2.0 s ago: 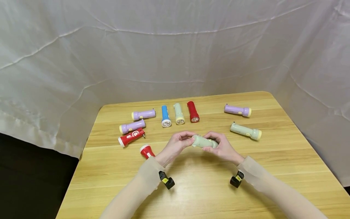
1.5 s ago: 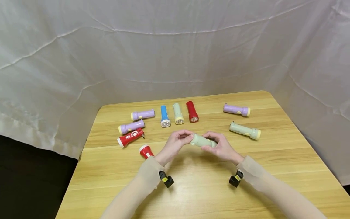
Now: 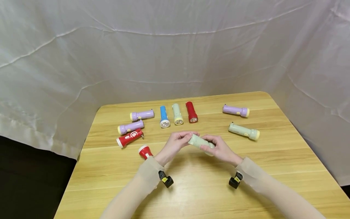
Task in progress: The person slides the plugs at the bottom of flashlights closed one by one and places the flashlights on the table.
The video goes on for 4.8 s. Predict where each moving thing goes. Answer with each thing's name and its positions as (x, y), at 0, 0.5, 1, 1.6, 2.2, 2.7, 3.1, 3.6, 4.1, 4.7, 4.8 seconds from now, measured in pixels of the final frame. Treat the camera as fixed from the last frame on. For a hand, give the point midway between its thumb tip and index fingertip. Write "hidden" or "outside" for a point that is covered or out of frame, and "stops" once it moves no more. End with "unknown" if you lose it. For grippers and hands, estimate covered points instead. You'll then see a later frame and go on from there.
pale green flashlight: (202, 143) (202, 145) (202, 145) (202, 148) (202, 145) (207, 136) (209, 130) (212, 120) (210, 110) stops
left hand: (196, 134) (197, 136) (195, 134) (193, 136) (186, 135) (176, 137) (173, 137) (168, 139) stops
right hand: (200, 144) (199, 146) (199, 145) (199, 147) (202, 144) (205, 137) (208, 130) (211, 119) (210, 110) (208, 110) (208, 111)

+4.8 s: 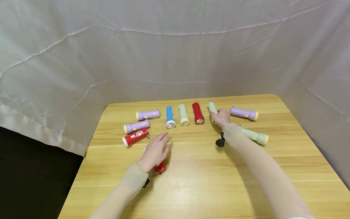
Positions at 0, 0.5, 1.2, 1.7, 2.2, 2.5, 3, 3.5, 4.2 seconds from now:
left hand: (172, 141) (173, 141) (172, 142) (173, 142) (173, 142) (174, 141) (177, 142) (179, 141) unknown
right hand: (215, 112) (215, 114) (215, 114) (216, 114) (217, 114) (217, 113) (228, 111) (240, 114) (240, 120)

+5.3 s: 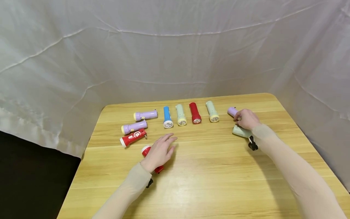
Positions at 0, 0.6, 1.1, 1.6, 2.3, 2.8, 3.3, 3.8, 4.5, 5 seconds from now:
purple flashlight: (238, 116) (235, 112) (229, 111) (223, 118) (213, 135) (208, 141) stops
left hand: (177, 142) (178, 142) (179, 141) (181, 136) (185, 130) (188, 127) (193, 128) (197, 132) (198, 134) (199, 136)
right hand: (236, 122) (236, 113) (230, 110) (222, 117) (211, 135) (206, 141) stops

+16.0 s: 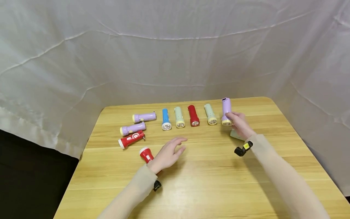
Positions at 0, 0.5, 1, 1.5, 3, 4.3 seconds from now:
left hand: (187, 143) (186, 144) (188, 145) (189, 147) (191, 147) (208, 149)
right hand: (226, 113) (231, 109) (230, 113) (227, 113) (233, 111) (240, 135)

